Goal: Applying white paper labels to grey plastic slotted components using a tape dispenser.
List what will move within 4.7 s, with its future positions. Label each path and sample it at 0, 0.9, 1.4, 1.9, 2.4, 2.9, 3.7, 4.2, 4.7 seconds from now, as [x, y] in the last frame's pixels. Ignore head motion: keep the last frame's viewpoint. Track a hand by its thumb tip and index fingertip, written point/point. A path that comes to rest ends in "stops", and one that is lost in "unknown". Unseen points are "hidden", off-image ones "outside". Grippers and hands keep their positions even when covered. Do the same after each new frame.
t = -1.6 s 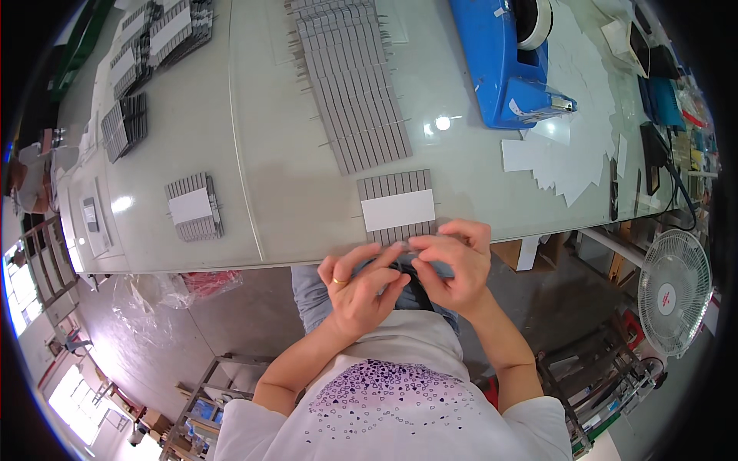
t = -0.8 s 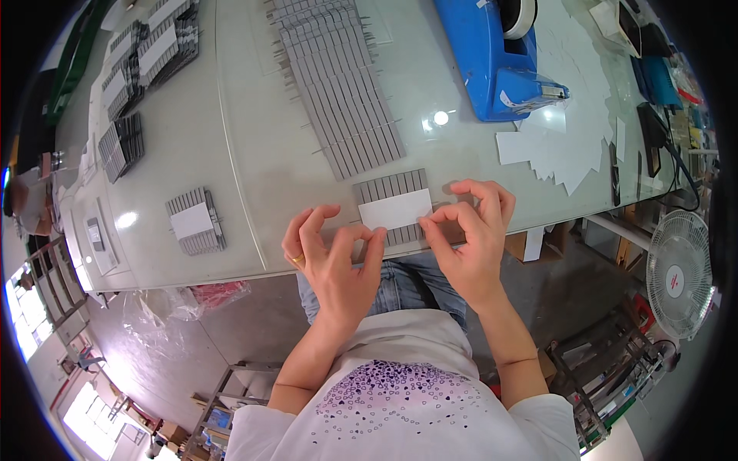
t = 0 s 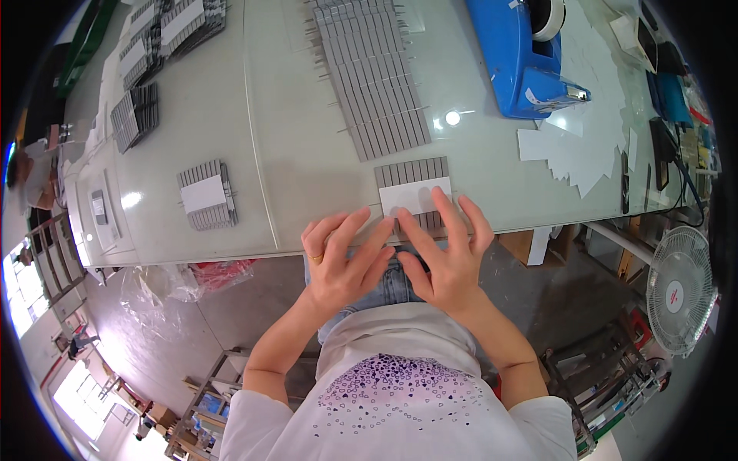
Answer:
grey slotted plastic panel: [415, 196] [416, 199] [246, 209] [201, 195] stops
white paper label: [415, 197] [418, 199] [248, 208] [199, 195] stops
white paper label: [541, 144] [541, 144] [541, 144] [541, 144] [541, 147] [535, 200] [419, 183] [406, 181] [407, 182]
left hand: [383, 245]/[388, 225] [423, 244]/[413, 203] [245, 223]/[248, 207] [230, 233]/[219, 199] [369, 231]/[362, 193] [375, 230]/[374, 197] [381, 231]/[378, 194] [383, 234]/[380, 193] [381, 242]/[383, 207]
right hand: [404, 253]/[406, 219] [489, 237]/[490, 198] [438, 208]/[432, 174] [420, 201]/[415, 168] [487, 195]/[507, 161] [539, 223]/[541, 220] [457, 170]/[457, 162] [441, 169]/[443, 165] [562, 135]/[562, 128]

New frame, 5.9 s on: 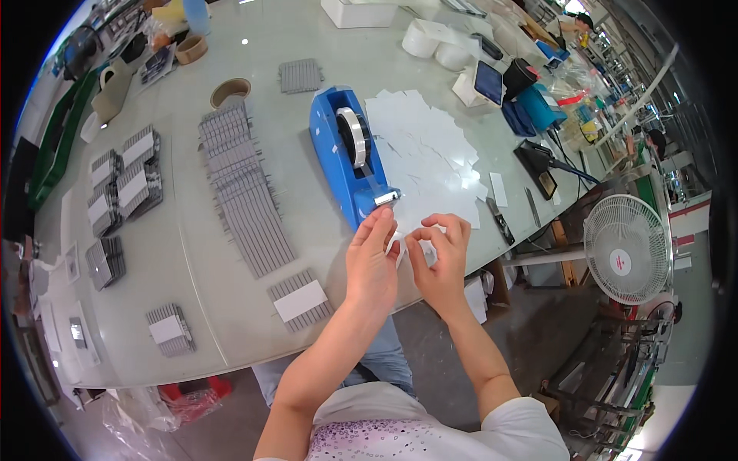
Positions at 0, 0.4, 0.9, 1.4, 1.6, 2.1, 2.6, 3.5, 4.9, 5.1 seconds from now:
grey slotted plastic panel: [300, 300] [300, 300] [300, 300] [300, 300] [300, 300] [300, 300] [300, 300] [317, 314] [166, 326] [166, 326]
white paper label: [301, 301] [301, 301] [301, 301] [301, 301] [301, 301] [301, 301] [301, 301] [321, 314] [165, 326] [165, 326]
white paper label: [398, 248] [398, 248] [398, 248] [398, 248] [398, 248] [398, 248] [398, 248] [398, 248] [393, 276] [404, 282]
clear tape strip: [399, 225] [384, 279] [328, 351] [316, 308] [317, 309] [318, 307] [314, 311] hidden hidden hidden
left hand: [385, 211]/[383, 209] [368, 273]/[358, 261] [313, 364]/[305, 362] [299, 322]/[294, 325] [299, 321]/[294, 325] [299, 320]/[284, 318] [298, 339]/[295, 320] [329, 340]/[322, 317] [296, 334]/[282, 305] [296, 334]/[284, 307]
right hand: [411, 240]/[416, 237] [399, 283]/[403, 278] [344, 340]/[350, 333] [335, 305]/[344, 303] [335, 304]/[343, 302] [343, 297]/[344, 287] [317, 346]/[303, 319] [374, 304]/[365, 275] [406, 305]/[403, 278] [424, 293]/[424, 274]

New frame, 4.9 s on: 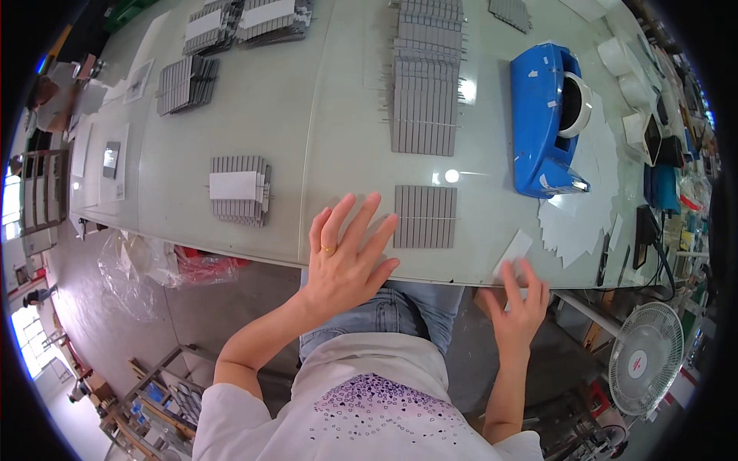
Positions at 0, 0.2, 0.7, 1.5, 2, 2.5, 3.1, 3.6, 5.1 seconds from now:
white paper label: [513, 254] [521, 265] [441, 217] [426, 220] stops
clear tape strip: hidden hidden hidden hidden hidden [566, 195] [565, 223] [530, 202] [479, 256]
right hand: [500, 285]/[517, 260] [526, 285]/[538, 269] [470, 214]/[473, 209] [455, 215]/[459, 210] [523, 215]/[526, 209] [573, 200]/[571, 199] [557, 237]/[563, 231] [528, 223]/[531, 217] [503, 257]/[510, 257]

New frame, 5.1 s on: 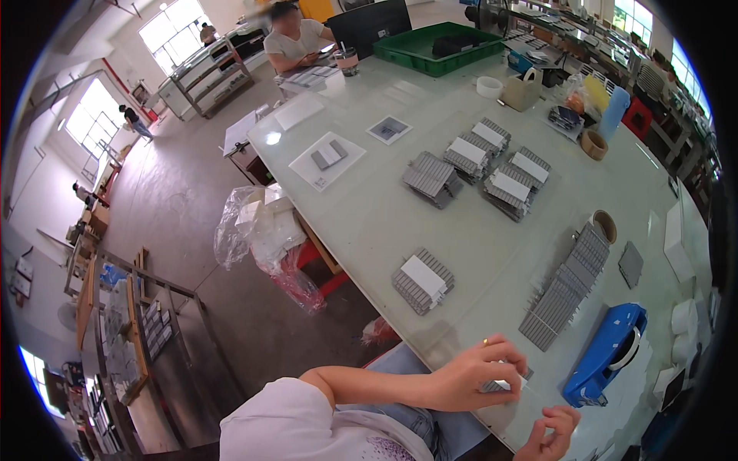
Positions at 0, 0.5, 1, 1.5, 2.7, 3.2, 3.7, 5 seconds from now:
clear tape strip: [529, 408] [502, 371] [493, 408] [479, 388] [472, 404] [474, 405] [493, 386] [490, 385]
left hand: [507, 396]/[508, 390] [477, 356]/[476, 351] [474, 400]/[474, 396] [464, 387]/[462, 382] [460, 404]/[462, 404] [462, 403]/[465, 402] [479, 378]/[475, 377] [456, 391]/[476, 375]
right hand: [539, 417]/[541, 420] [520, 383]/[532, 390] [505, 417]/[511, 418] [495, 400]/[501, 402] [474, 406]/[482, 409] [479, 407]/[488, 410] [501, 397]/[507, 403] [480, 408]/[497, 391]

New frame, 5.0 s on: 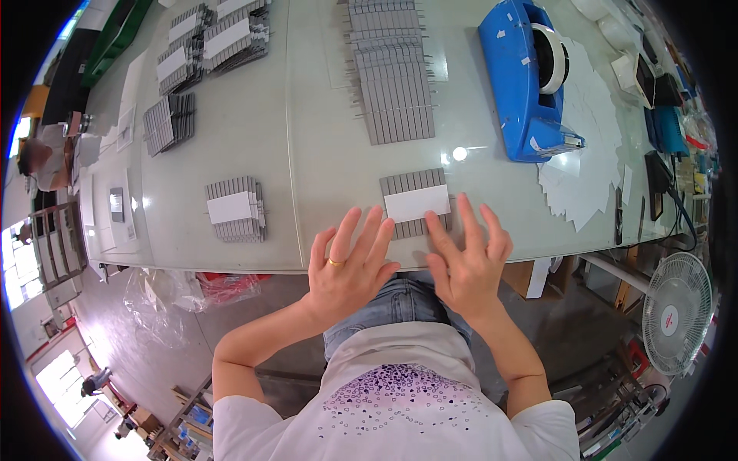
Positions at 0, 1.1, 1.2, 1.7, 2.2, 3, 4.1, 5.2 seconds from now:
grey slotted plastic panel: [416, 203] [237, 210] [229, 211] stops
white paper label: [416, 203] [238, 209] [228, 211] stops
left hand: [390, 257]/[391, 225] [233, 225]/[235, 199] [236, 228]/[236, 198] [382, 255]/[385, 231] [357, 113]/[353, 108] [369, 120]/[366, 117] [378, 117]/[374, 114] [352, 124]/[351, 121]
right hand: [432, 252]/[433, 217] [480, 226]/[477, 192] [475, 224]/[472, 191] [429, 172]/[423, 142] [447, 106]/[449, 102] [451, 108]/[450, 104] [457, 105]/[458, 103] [450, 110]/[451, 108]

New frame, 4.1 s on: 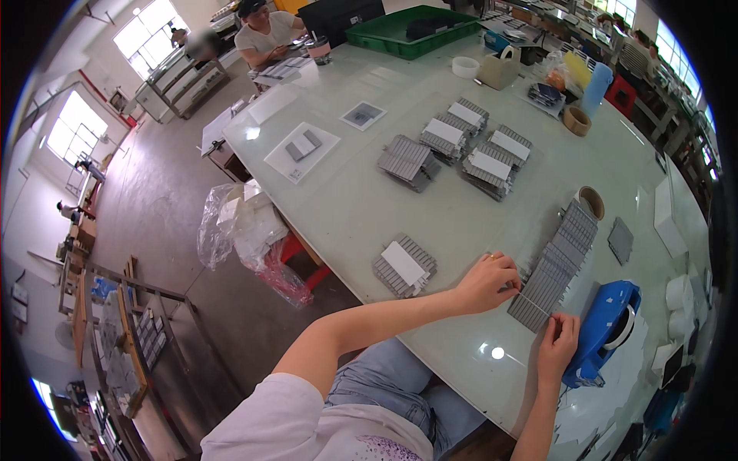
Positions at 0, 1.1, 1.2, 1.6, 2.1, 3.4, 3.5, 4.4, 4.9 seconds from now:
grey slotted plastic panel: [535, 305] [531, 303] [533, 316] [520, 369] [500, 365] stops
white paper label: hidden hidden hidden hidden [542, 415] [500, 366] stops
clear tape strip: hidden hidden hidden hidden hidden hidden hidden [576, 396] [560, 416]
left hand: [513, 293]/[513, 290] [502, 286]/[504, 284] [499, 297]/[502, 294] [470, 353]/[482, 347] [461, 376]/[488, 352] [452, 379]/[475, 356] [451, 380]/[474, 357] [580, 376]/[580, 381] [565, 406]/[566, 402]
right hand: [555, 321]/[556, 320] [551, 322]/[552, 321] [548, 335]/[550, 335] [528, 393]/[530, 392] [518, 431]/[544, 417] [507, 373]/[511, 371] [512, 376]/[518, 373] [569, 410]/[570, 411] [547, 426]/[546, 428]

